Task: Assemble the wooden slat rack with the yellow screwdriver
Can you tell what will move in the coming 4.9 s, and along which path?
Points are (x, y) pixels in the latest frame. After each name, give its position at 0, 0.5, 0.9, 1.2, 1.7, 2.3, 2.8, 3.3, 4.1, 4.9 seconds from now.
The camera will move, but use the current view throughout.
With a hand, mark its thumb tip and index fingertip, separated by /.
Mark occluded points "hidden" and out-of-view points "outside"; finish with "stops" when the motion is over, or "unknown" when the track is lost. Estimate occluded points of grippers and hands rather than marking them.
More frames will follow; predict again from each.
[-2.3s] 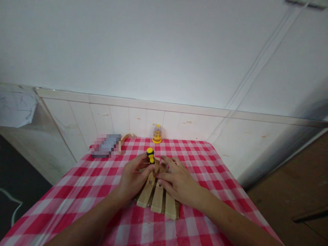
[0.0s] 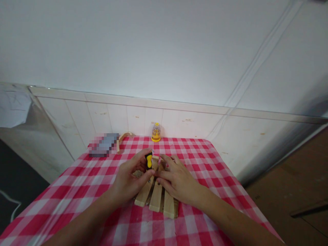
yellow and black screwdriver: (149, 162) (153, 166) (153, 165) (151, 162) (148, 155) (151, 156) (152, 157) (147, 156) (150, 164) (150, 165)
left hand: (151, 169)/(150, 150) (151, 173)/(155, 154) (151, 172)/(156, 153) (150, 169)/(152, 149) (150, 162)/(146, 144) (152, 162)/(150, 145) (151, 163)/(152, 145) (149, 163)/(146, 144) (149, 171)/(151, 151) (151, 174)/(150, 155)

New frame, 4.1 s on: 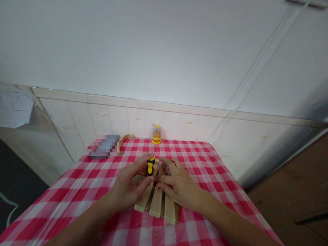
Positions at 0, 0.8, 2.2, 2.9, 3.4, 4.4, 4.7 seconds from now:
yellow and black screwdriver: (150, 167) (150, 168) (150, 158) (153, 159) (154, 159) (150, 166) (150, 167)
left hand: (150, 175)/(151, 154) (151, 177)/(151, 157) (152, 165)/(149, 146) (153, 165)/(154, 149) (152, 166)/(154, 147) (151, 173)/(151, 153) (152, 175)/(152, 154)

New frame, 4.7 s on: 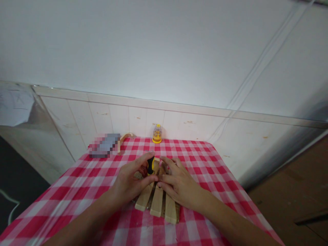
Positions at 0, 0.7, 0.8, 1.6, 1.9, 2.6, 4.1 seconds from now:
yellow and black screwdriver: (151, 166) (153, 169) (154, 169) (150, 156) (152, 156) (155, 157) (152, 166)
left hand: (153, 174)/(153, 153) (155, 176)/(157, 158) (154, 175)/(157, 158) (151, 164)/(147, 144) (152, 164)/(151, 145) (153, 166)/(155, 146) (153, 173)/(154, 154)

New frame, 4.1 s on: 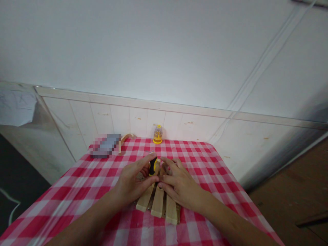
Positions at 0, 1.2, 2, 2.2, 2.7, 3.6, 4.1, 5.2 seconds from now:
yellow and black screwdriver: (153, 167) (155, 166) (153, 157) (152, 157) (153, 158) (152, 164) (152, 166) (155, 166)
left hand: (154, 174)/(155, 154) (153, 175)/(157, 154) (154, 165)/(151, 145) (154, 165)/(151, 146) (154, 164)/(153, 148) (152, 173)/(152, 153) (154, 173)/(154, 154) (154, 174)/(156, 154)

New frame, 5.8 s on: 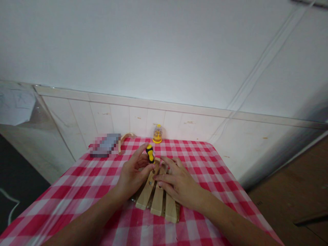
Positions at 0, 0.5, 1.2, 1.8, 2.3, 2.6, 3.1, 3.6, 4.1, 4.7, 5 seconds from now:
yellow and black screwdriver: (150, 154) (154, 156) (152, 156) (153, 163) (155, 165) (155, 165) (149, 157) (151, 154) (153, 157) (156, 156) (147, 156)
left hand: (153, 164)/(146, 142) (155, 164)/(153, 145) (153, 164)/(150, 143) (154, 173)/(153, 151) (153, 175)/(155, 154) (152, 175)/(156, 153) (152, 167)/(149, 145) (153, 164)/(147, 144) (154, 165)/(152, 146) (157, 165)/(158, 145) (152, 163)/(144, 140)

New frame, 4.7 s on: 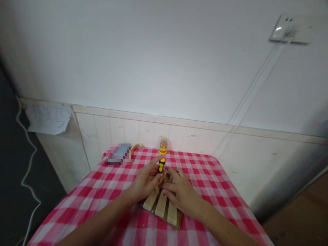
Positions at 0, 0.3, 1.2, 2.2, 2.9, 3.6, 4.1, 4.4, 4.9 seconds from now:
yellow and black screwdriver: (161, 166) (154, 165) (156, 171) (158, 174) (155, 149) (159, 165) (161, 166) (160, 165) (157, 159)
left hand: (161, 174)/(163, 156) (157, 171)/(151, 151) (156, 180)/(154, 159) (159, 182)/(160, 162) (159, 159)/(154, 138) (163, 172)/(162, 164) (163, 175)/(163, 167) (163, 174)/(164, 168) (161, 168)/(161, 153)

